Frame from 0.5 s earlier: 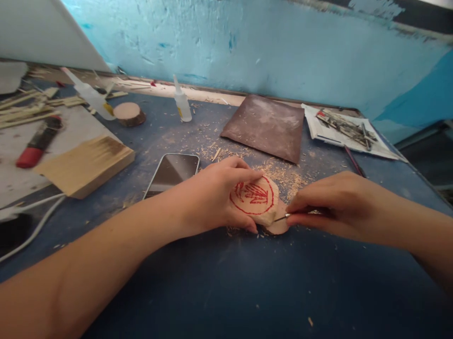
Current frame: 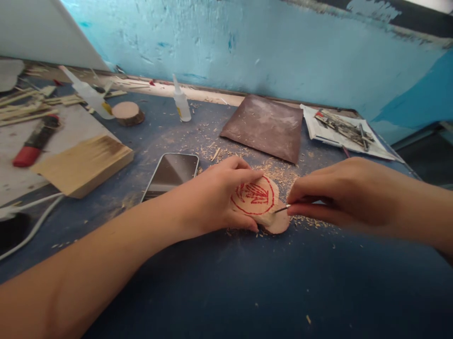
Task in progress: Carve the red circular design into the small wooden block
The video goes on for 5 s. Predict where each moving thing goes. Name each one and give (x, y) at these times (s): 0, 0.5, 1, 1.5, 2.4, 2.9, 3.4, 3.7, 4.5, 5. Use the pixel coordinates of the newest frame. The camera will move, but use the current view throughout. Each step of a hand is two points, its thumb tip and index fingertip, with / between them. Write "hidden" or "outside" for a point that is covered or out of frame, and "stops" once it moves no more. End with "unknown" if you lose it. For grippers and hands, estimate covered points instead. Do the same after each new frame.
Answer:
wooden-handled carving tool: (303, 202) (277, 207) hidden hidden (301, 168) (300, 169) (300, 168) (300, 168) (314, 165) (326, 163)
left hand: (258, 228)/(266, 178) (257, 228)/(267, 189) (254, 225)/(264, 177) (262, 231)/(265, 179) (209, 178)/(183, 167) unknown
right hand: (294, 211)/(300, 215) (280, 203)/(304, 196) (289, 224)/(308, 223) unknown

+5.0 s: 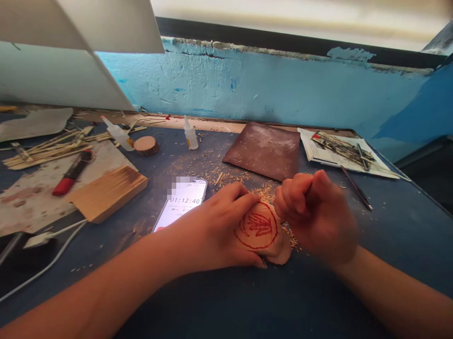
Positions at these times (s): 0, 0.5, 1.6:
wooden-handled carving tool: (311, 195) (283, 229) hidden
left hand: (261, 268)/(264, 204) (261, 264)/(263, 198) (259, 260)/(260, 221)
right hand: (319, 168)/(307, 218) (343, 172)/(334, 241) (274, 166)/(279, 207)

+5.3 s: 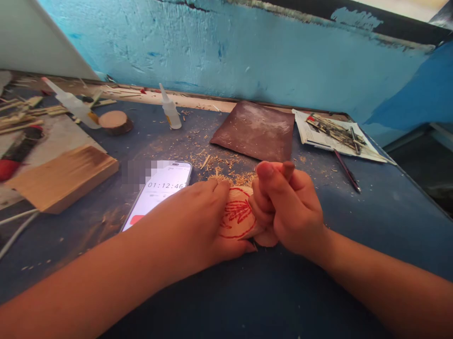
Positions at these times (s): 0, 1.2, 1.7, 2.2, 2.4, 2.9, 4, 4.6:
wooden-handled carving tool: (280, 184) (296, 198) (271, 213) (283, 219) (289, 222) hidden hidden (280, 215)
right hand: (257, 173)/(273, 210) (264, 191)/(284, 234) (326, 148)/(325, 215) (336, 172)/(358, 225) (346, 165)/(377, 225) (304, 184)/(337, 239) (287, 198)/(326, 243) (323, 167)/(352, 222)

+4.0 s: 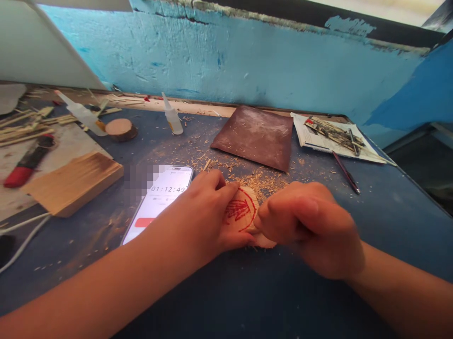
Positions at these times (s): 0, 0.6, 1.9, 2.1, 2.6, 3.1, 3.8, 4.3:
wooden-handled carving tool: hidden (275, 216) (272, 222) (265, 225) (278, 218) hidden hidden hidden
left hand: (258, 238)/(239, 204) (235, 187)/(227, 189) (256, 232)/(248, 192) (256, 227)/(251, 198) (254, 231)/(255, 199) (254, 230)/(255, 211) (254, 230)/(254, 214) (255, 231)/(254, 211)
right hand: (280, 200)/(318, 243) (312, 171)/(343, 222) (300, 168)/(322, 218) (298, 172)/(322, 224) (309, 153)/(330, 206) (298, 160)/(336, 214) (281, 171)/(320, 221) unknown

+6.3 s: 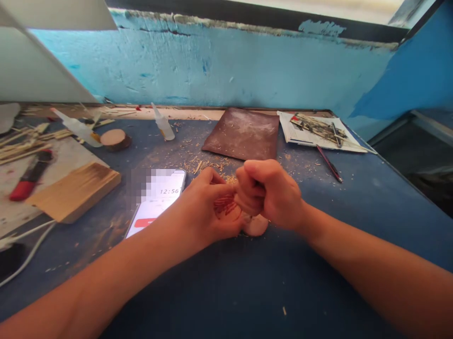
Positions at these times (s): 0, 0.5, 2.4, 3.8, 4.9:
wooden-handled carving tool: (251, 216) hidden (243, 209) hidden (248, 200)
right hand: (237, 162)/(267, 197) (240, 171)/(272, 210) (234, 142)/(260, 188) (223, 172)/(254, 206) (243, 134)/(258, 160)

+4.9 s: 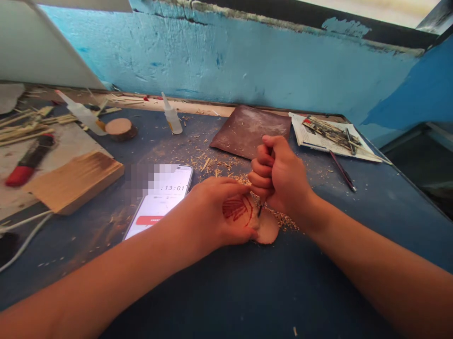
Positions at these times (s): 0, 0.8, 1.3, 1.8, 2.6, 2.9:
right hand: (260, 135)/(275, 163) (280, 129)/(299, 176) (225, 154)/(263, 198) (238, 203)/(282, 233) (238, 115)/(261, 173) (244, 137)/(260, 165)

